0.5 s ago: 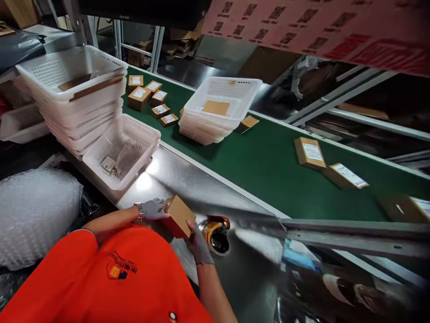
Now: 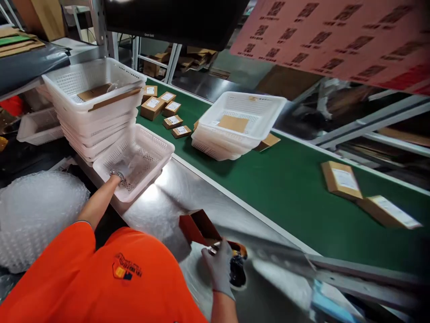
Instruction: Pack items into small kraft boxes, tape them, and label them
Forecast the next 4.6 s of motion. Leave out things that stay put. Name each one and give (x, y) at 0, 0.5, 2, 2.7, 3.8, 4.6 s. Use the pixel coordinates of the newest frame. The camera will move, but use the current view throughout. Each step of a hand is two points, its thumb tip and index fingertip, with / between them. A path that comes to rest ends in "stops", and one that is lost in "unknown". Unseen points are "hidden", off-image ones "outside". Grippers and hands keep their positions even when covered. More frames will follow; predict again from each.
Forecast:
pink bubble wrap pouch: (133, 167) (131, 165) (101, 186) (138, 181) (131, 173) (104, 178)
small pink packaged item: hidden hidden (126, 163) (155, 179) hidden hidden
right hand: (204, 244)/(216, 231) (162, 200)/(167, 191) (126, 159)/(128, 162) (159, 177)/(162, 179) unknown

